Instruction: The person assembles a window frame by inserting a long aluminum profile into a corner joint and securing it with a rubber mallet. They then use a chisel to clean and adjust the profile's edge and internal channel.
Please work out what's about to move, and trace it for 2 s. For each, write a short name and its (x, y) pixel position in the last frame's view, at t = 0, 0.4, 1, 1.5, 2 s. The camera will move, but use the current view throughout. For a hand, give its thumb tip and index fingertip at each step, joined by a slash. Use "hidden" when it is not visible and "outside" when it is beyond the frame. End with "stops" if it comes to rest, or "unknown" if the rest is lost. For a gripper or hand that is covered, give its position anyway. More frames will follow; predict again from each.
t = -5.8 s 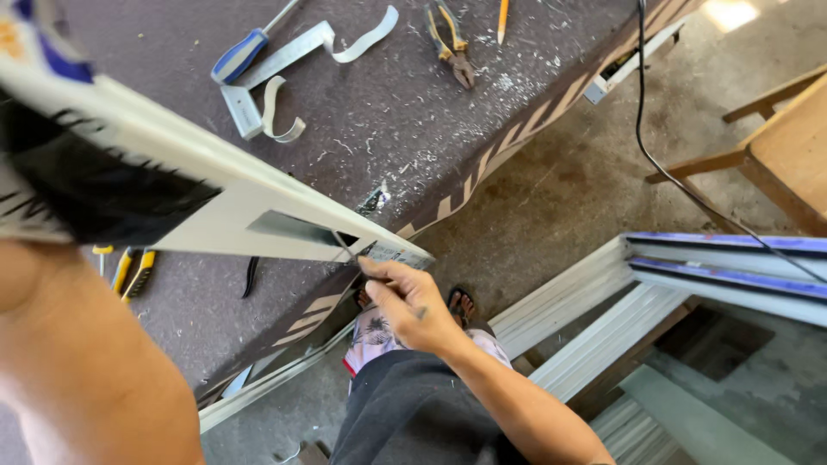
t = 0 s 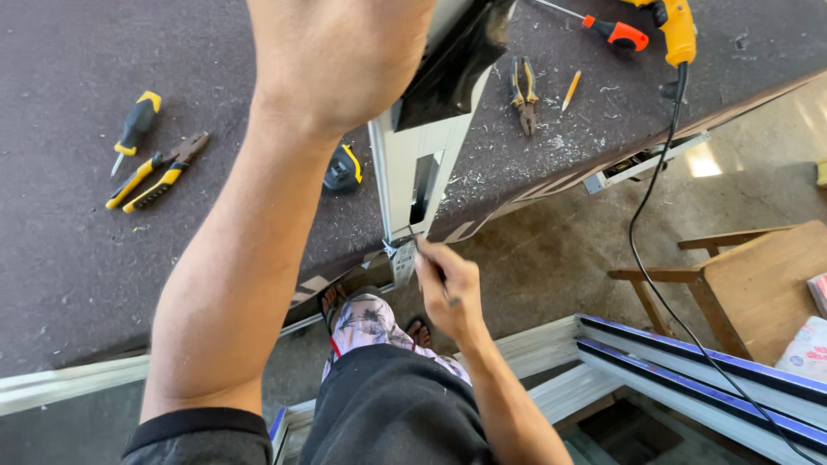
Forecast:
long white aluminum profile with slot: hidden (430, 115) (393, 106) (408, 103) (418, 112)
right hand: (423, 271)/(420, 255) (422, 270)/(416, 255) (417, 267)/(414, 246) (422, 254)/(419, 234) (421, 272)/(418, 252)

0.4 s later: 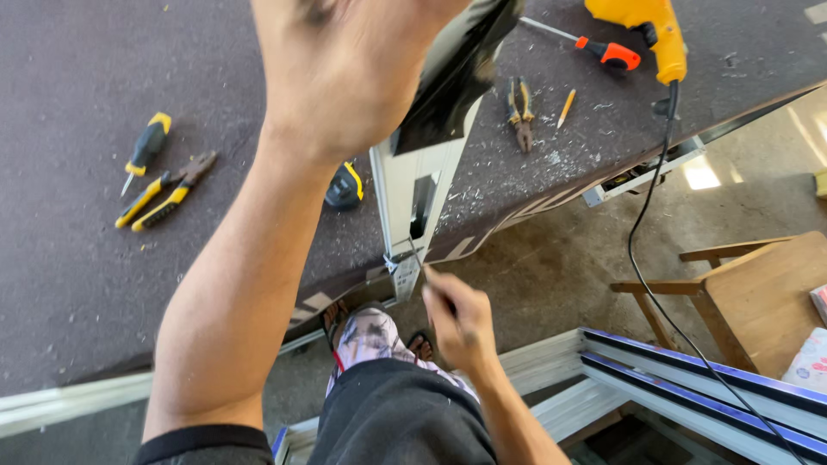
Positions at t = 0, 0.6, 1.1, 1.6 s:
long white aluminum profile with slot: (428, 139) (393, 131) (407, 129) (415, 138)
left hand: outside/(453, 13) outside outside outside
right hand: (423, 285)/(417, 270) (418, 282)/(414, 262) (422, 269)/(419, 250) (421, 288)/(418, 268)

